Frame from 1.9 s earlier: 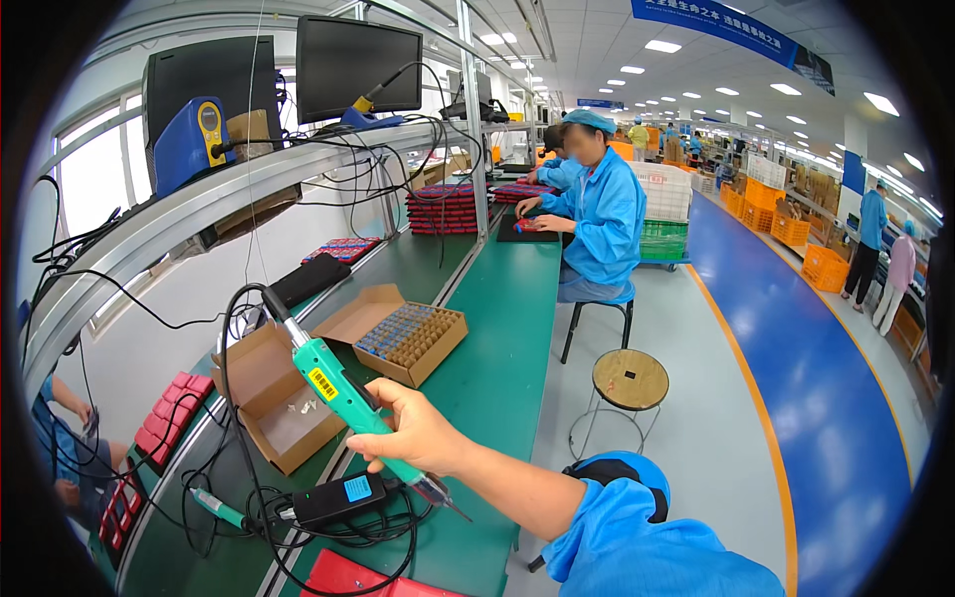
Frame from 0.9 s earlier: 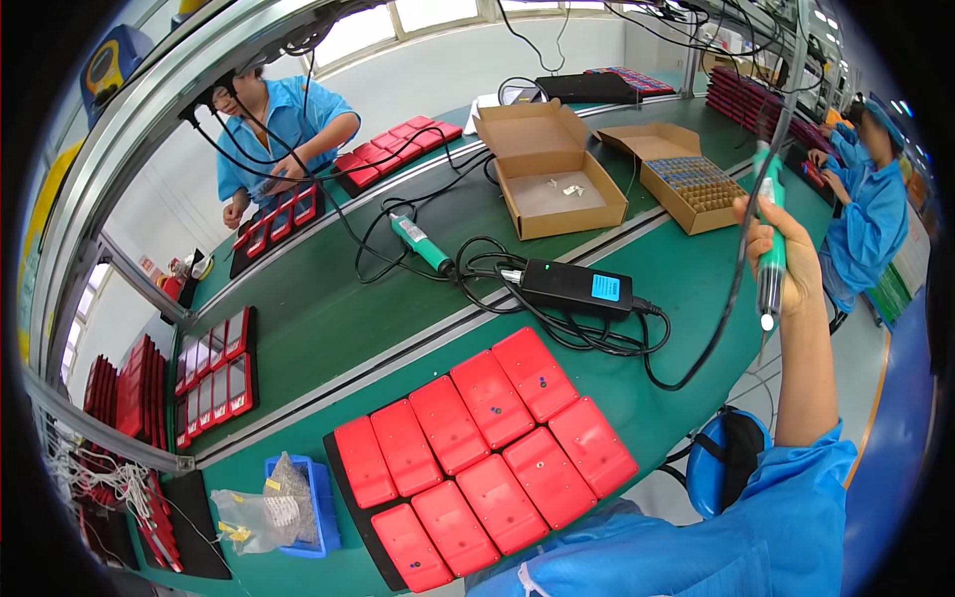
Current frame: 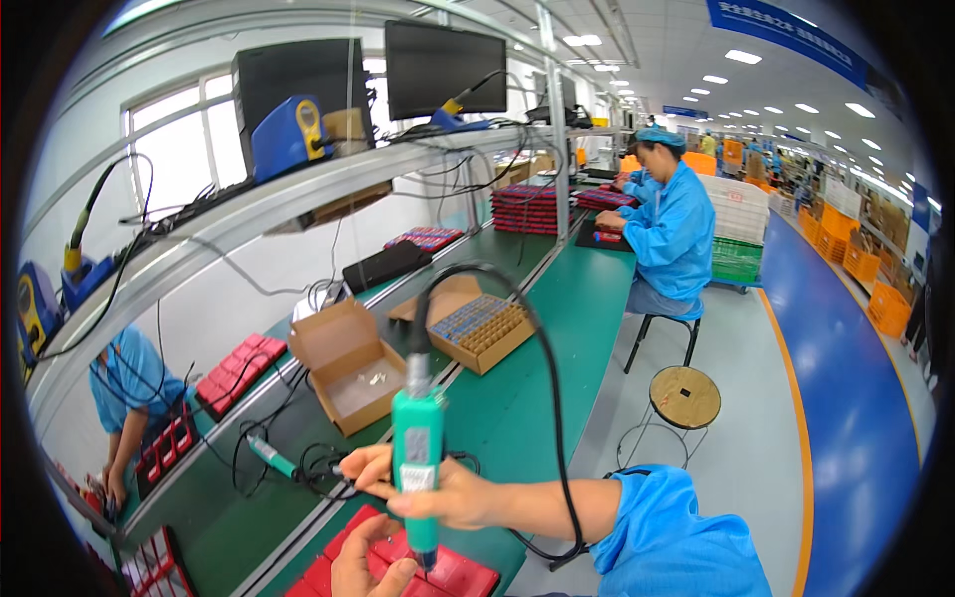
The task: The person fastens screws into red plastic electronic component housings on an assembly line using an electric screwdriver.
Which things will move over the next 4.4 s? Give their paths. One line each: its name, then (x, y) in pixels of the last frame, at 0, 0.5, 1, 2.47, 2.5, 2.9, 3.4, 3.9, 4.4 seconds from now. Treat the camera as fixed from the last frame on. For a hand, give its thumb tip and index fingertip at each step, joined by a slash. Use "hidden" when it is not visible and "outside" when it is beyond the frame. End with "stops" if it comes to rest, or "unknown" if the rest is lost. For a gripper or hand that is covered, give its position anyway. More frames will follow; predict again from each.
green electric screwdriver: (419, 463) (396, 487) (351, 472) (393, 437) (395, 440) (393, 436) (408, 454) (413, 527) outside
left hand: (404, 562)/(382, 525) (426, 526)/(424, 510) (381, 505)/(393, 492) unknown
right hand: (398, 506)/(365, 481) (404, 524)/(354, 494) (513, 533)/(498, 479) (400, 425)/(359, 408) (402, 426)/(361, 412) (402, 422)/(365, 422) (415, 450)/(377, 422) (420, 524)/(375, 477) outside/(411, 569)

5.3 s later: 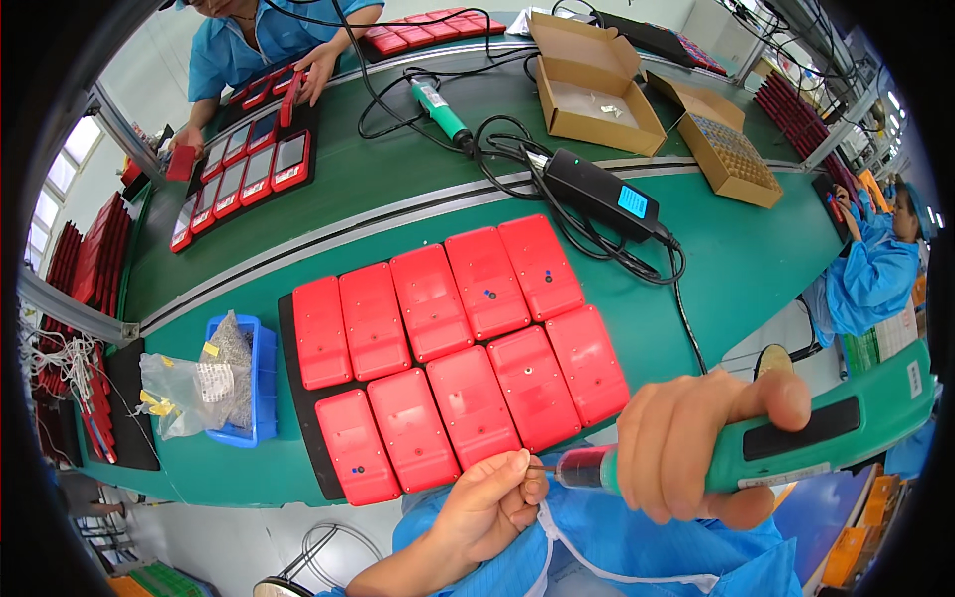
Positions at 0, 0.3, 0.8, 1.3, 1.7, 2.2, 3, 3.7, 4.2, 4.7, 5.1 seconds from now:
green electric screwdriver: (754, 448) (759, 446) (649, 435) (643, 448) (637, 451) (614, 445) (738, 419) (700, 361) (699, 362) (714, 354) (693, 453)
left hand: (516, 452)/(535, 468) (524, 468)/(553, 461) (506, 471)/(493, 435) unknown
right hand: (743, 526)/(807, 387) (756, 521)/(783, 424) (589, 467)/(630, 400) (571, 478)/(607, 427) (553, 480)/(576, 438) (517, 441)/(544, 414) (706, 432)/(728, 352) (655, 369)/(657, 315) (651, 364)/(658, 318) (677, 356)/(677, 306) (722, 501)/(717, 424)

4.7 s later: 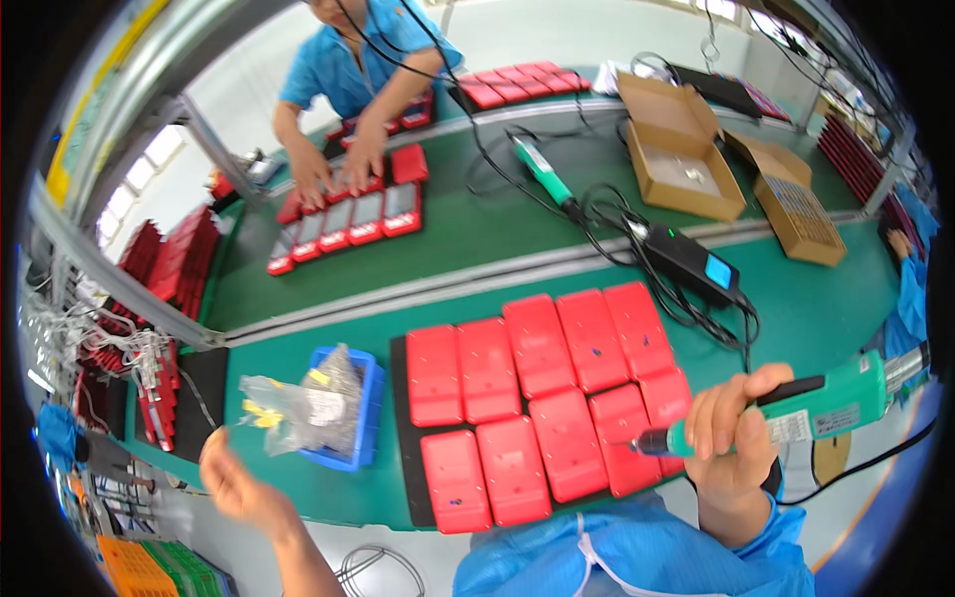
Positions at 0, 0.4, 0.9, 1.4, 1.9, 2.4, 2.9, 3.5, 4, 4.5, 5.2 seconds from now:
green electric screwdriver: (776, 415) (757, 486) (751, 473) (742, 447) (686, 340) (663, 339) (673, 352) (782, 299) (794, 317) (804, 333) (758, 409)
left hand: (230, 457)/(233, 443) (554, 482)/(552, 481) (563, 483)/(560, 479) (591, 497)/(571, 465) (594, 512)/(584, 469) (591, 504)/(589, 464) (586, 502)/(587, 464) (244, 441)/(238, 425) (284, 430)/(288, 408) (266, 434)/(263, 419) (494, 464)/(506, 467)
right hand: (749, 417)/(751, 377) (774, 520)/(774, 465) (742, 512)/(736, 467) (697, 490)/(702, 433) (635, 360)/(637, 318) (604, 363)/(608, 321) (572, 363)/(594, 347) (746, 295)/(747, 264) unknown

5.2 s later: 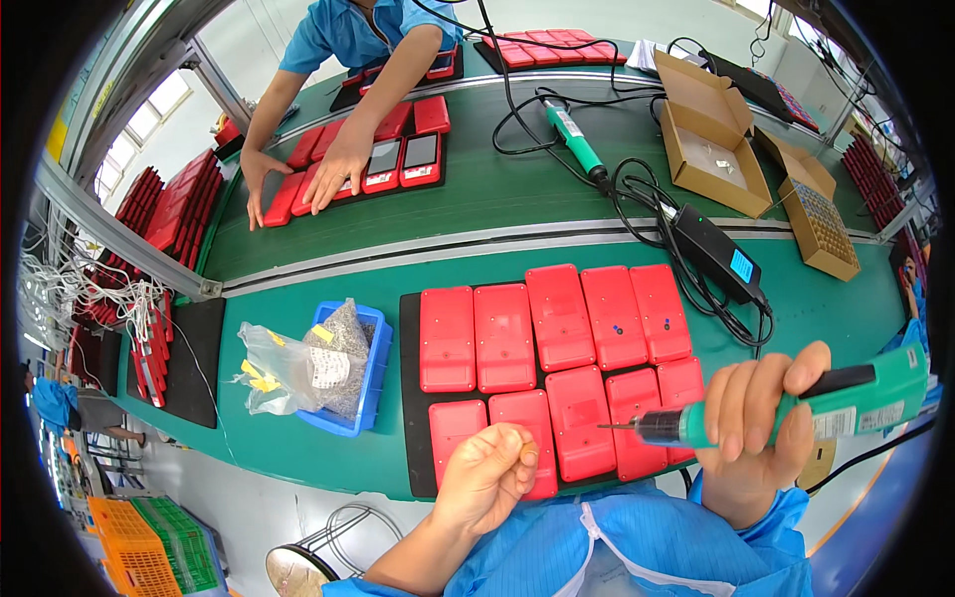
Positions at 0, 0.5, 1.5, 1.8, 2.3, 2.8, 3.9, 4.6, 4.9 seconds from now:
green electric screwdriver: (791, 410) (778, 444) (741, 389) (671, 396) (650, 390) (636, 341) (749, 484) (741, 480) (742, 468)
left hand: (508, 434)/(521, 438) (545, 450)/(553, 450) (528, 440)/(527, 434) (586, 492)/(590, 483) (585, 492)/(587, 480) (584, 485)/(587, 472) (549, 449)/(536, 445) (560, 460)/(550, 455) (563, 463)/(552, 458)
right hand: (810, 408)/(796, 368) (784, 468)/(782, 408) (701, 415)/(718, 355) (598, 415)/(613, 369) (571, 408)/(581, 365) (539, 355)/(562, 337) (707, 529)/(731, 463) (717, 528)/(730, 464) (726, 517)/(731, 453)

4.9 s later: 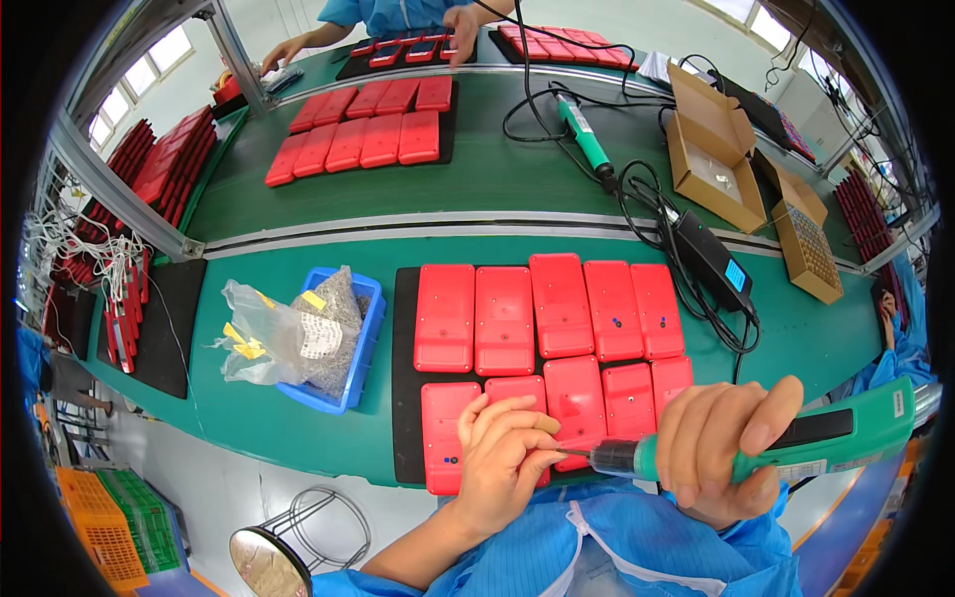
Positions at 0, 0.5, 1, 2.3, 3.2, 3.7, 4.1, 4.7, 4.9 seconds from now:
green electric screwdriver: (768, 446) (752, 427) (711, 408) (807, 403) (807, 425) (808, 467) (804, 468) (787, 459) (780, 462)
left hand: (560, 451)/(551, 445) (567, 455)/(553, 424) (577, 488)/(575, 450) (275, 338)/(287, 330) (337, 427)/(337, 423) (578, 453)/(579, 446) (582, 452)/(581, 447) (586, 458)/(587, 442) (598, 461)/(595, 448)
right hand: (753, 494)/(760, 431) (732, 475)/(739, 403) (648, 431)/(662, 387) (785, 400)/(792, 356) (784, 418)/(791, 392) (798, 482)/(794, 443) (775, 486)/(781, 446) (749, 480)/(749, 437) (735, 485)/(744, 444)

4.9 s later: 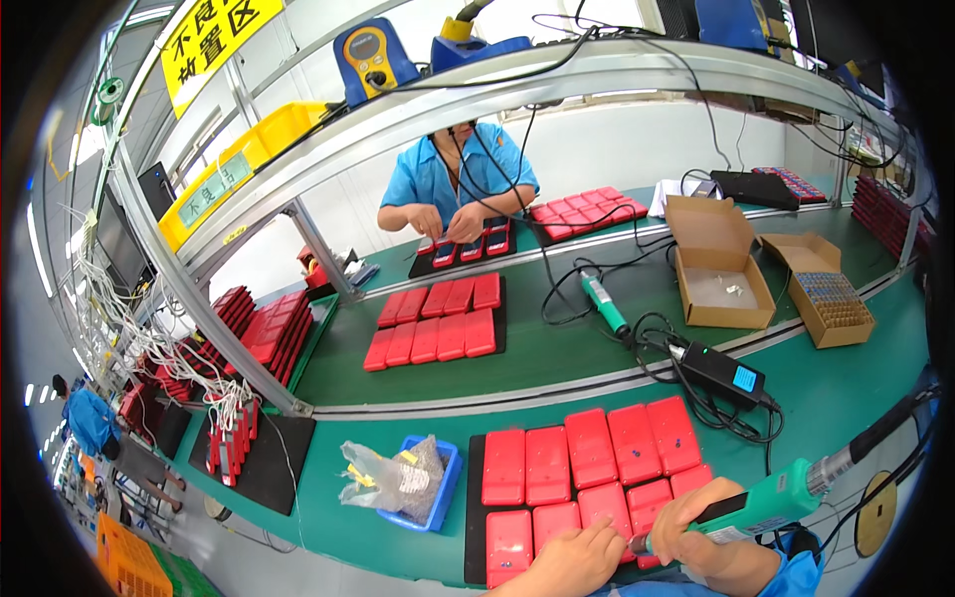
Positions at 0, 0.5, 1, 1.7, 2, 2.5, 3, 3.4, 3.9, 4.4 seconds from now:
green electric screwdriver: (728, 518) (726, 506) (723, 502) (734, 499) (739, 490) (736, 491) (725, 494) (706, 488) (705, 484) (710, 527)
left hand: (619, 555)/(616, 545) (629, 554)/(611, 549) (621, 555)/(611, 550) (622, 556)/(607, 552) (618, 552)/(608, 547) (618, 552)/(608, 545) (614, 553)/(607, 546) (606, 551)/(605, 542) (605, 556)/(604, 526) (604, 587)/(613, 557)
right hand: (681, 540)/(690, 511) (665, 539)/(670, 510) (674, 533)/(676, 503) (690, 525)/(690, 500) (702, 516)/(699, 491) (692, 517)/(690, 492) (687, 512)/(689, 488) (677, 508)/(671, 483) (690, 512)/(696, 483) (684, 556)/(690, 527)

